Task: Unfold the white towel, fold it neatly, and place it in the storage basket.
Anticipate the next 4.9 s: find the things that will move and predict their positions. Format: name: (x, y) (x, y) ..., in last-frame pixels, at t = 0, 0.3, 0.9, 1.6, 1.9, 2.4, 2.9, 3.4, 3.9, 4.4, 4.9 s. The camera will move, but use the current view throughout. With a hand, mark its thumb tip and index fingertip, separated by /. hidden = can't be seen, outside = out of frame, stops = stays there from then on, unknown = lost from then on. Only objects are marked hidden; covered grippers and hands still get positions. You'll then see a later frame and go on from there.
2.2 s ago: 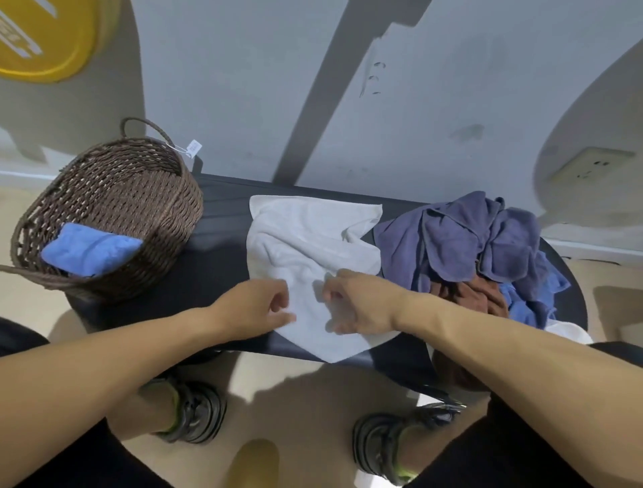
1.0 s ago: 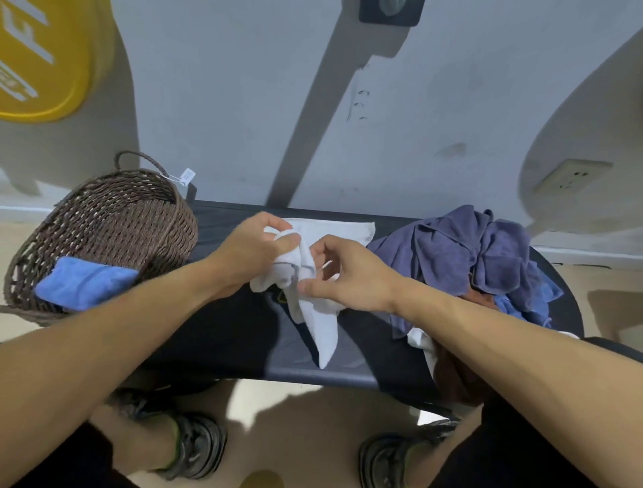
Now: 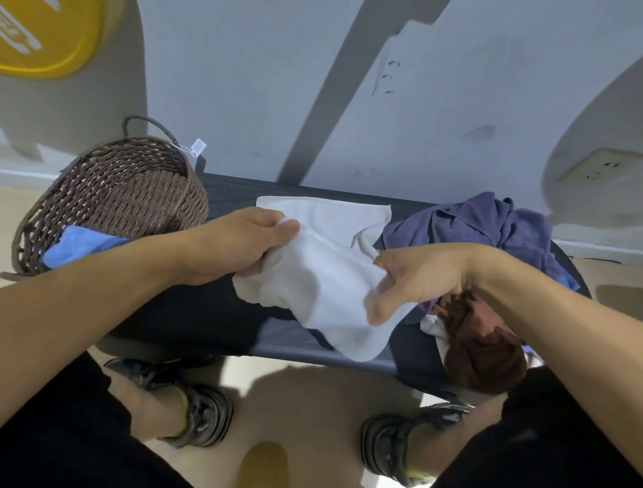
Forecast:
white towel: (323, 277) (340, 274) (331, 259) (329, 263) (338, 265) (332, 285) (328, 282) (318, 269) (310, 268) stops
left hand: (298, 224)/(283, 252) (301, 241)/(287, 272) (280, 202)/(277, 216) (266, 303)/(262, 309) (249, 294)/(258, 299) (261, 333)/(264, 332) (262, 346)/(256, 348) (258, 310)/(262, 310) (246, 316)/(251, 319) (241, 306)/(235, 313) (240, 317)/(234, 323)
right hand: (370, 323)/(377, 310) (402, 289)/(375, 296) (374, 219)/(371, 211) (390, 314)/(397, 308) (424, 322)/(432, 313) (315, 251)/(309, 233) (272, 218)/(277, 206) (275, 197)/(270, 194) (268, 185)/(268, 193) (260, 199)/(269, 199) (278, 187)/(281, 188)

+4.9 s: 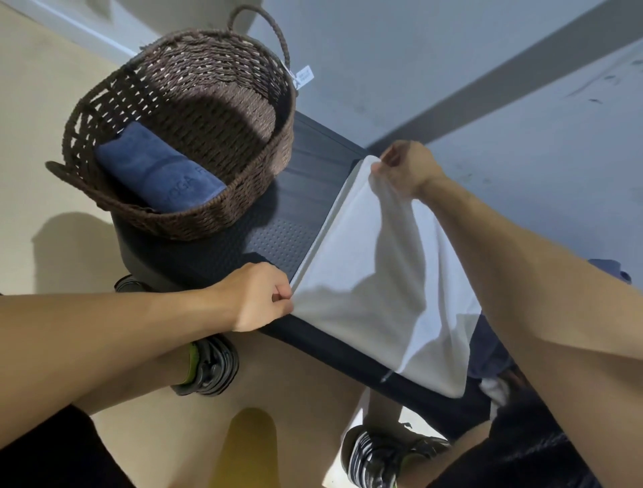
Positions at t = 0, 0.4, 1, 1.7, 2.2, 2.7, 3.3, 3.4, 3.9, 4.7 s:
white towel: (387, 277) (383, 277) (377, 277) (346, 266) (363, 272) (363, 269) (353, 267) stops
left hand: (293, 302)/(285, 306) (291, 286)/(274, 305) (279, 295)/(277, 295) (235, 289)/(212, 295) (350, 302)/(364, 263) (339, 314)/(369, 260) (339, 298)/(372, 258) (349, 289)/(369, 252) (359, 245)/(370, 186) (357, 218)/(364, 177)
right hand: (378, 163)/(381, 166) (374, 163)/(375, 166) (363, 177)/(379, 182) (354, 159)/(364, 154) (410, 350)/(430, 361) (419, 347)/(426, 350) (465, 221)/(465, 236) (468, 217)/(470, 236) (460, 218)/(459, 223) (427, 293)/(439, 314)

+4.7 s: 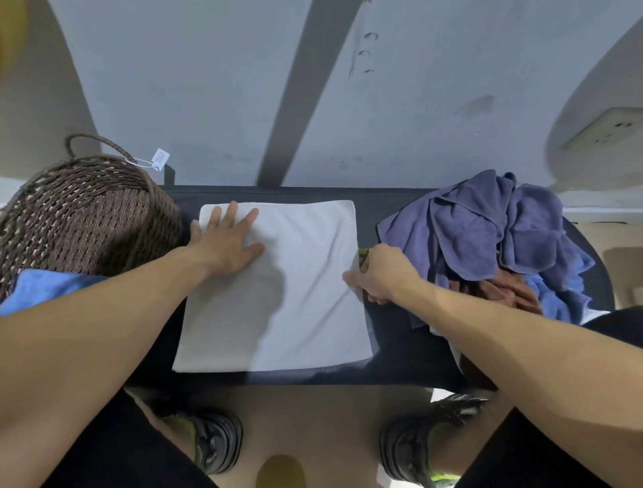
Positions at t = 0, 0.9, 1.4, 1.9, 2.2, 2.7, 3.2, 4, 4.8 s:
white towel: (276, 285) (277, 292) (276, 285) (275, 273) (280, 297) (288, 312) (293, 327) (289, 312) (291, 311)
left hand: (263, 244)/(254, 209) (233, 375)/(233, 355) (239, 332)/(233, 334) (221, 337)/(200, 332) (224, 343)/(198, 335) (219, 310)/(216, 320) (213, 329)/(223, 329) (200, 290)/(199, 298) (212, 323)/(196, 350)
right hand: (350, 276)/(368, 288) (363, 342)/(389, 349) (308, 370)/(315, 340) (319, 313)/(341, 313) (333, 370)/(351, 330) (352, 314)/(355, 307) (364, 321)/(374, 330) (370, 269)/(378, 280) (363, 299)/(374, 304)

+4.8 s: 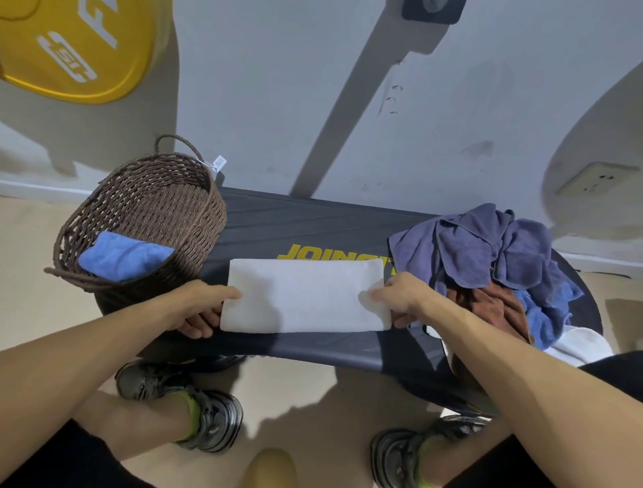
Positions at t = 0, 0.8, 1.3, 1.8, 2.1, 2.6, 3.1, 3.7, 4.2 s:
white towel: (306, 296) (306, 301) (312, 304) (322, 303) (357, 307) (332, 315) (313, 306) stops
left hand: (239, 295)/(222, 318) (257, 281)/(251, 279) (320, 321)/(336, 282) (330, 316)/(342, 283) (337, 318)/(350, 292) (341, 257)/(337, 285) (291, 304)/(300, 295) (285, 278)/(287, 287) (300, 304)/(278, 295)
right hand: (370, 294)/(379, 301) (360, 316)/(397, 324) (364, 306)/(377, 313) (379, 287)/(384, 293) (427, 285)/(434, 290) (339, 274)/(349, 277) (319, 314)/(328, 279) (327, 297)/(340, 273) (328, 313)/(344, 305)

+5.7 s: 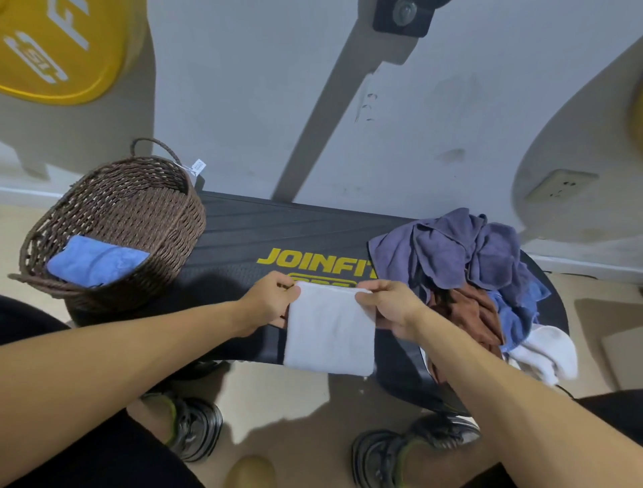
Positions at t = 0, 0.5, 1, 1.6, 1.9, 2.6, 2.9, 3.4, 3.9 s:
white towel: (331, 328) (329, 325) (327, 325) (334, 321) (333, 318) (331, 312) (331, 314) (336, 321) (353, 263)
left hand: (299, 291)/(295, 289) (312, 340)/(320, 312) (305, 371)/(316, 333) (317, 319)/(311, 316) (316, 306)/(300, 312) (316, 297)/(295, 302) (320, 308)/(292, 309) (331, 323)/(297, 322) (360, 243)/(360, 235)
right hand: (357, 298)/(356, 293) (341, 338)/(342, 299) (339, 393)/(332, 334) (356, 320)/(360, 310) (355, 327)/(360, 307) (354, 293)/(367, 300) (352, 293)/(367, 301) (359, 305)/(367, 293) (320, 280)/(337, 229)

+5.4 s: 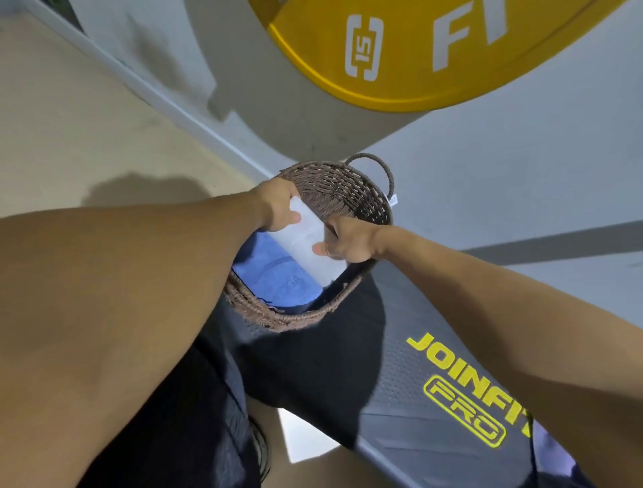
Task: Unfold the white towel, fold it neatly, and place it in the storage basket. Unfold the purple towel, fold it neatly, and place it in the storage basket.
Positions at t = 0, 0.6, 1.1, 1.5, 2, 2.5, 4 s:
white towel: (306, 239) (311, 251) (322, 250) stops
purple towel: (551, 451) (551, 451) (551, 451) (551, 451) (584, 425) (559, 439) (463, 375)
left hand: (299, 213)/(296, 195) (299, 239)/(303, 222) (387, 218)/(390, 224) (625, 425)/(609, 423) outside outside/(636, 447) (521, 306)/(477, 323)
right hand: (313, 248)/(328, 240) (323, 274)/(327, 241) (446, 275)/(450, 274) outside outside outside (596, 421)/(581, 406)

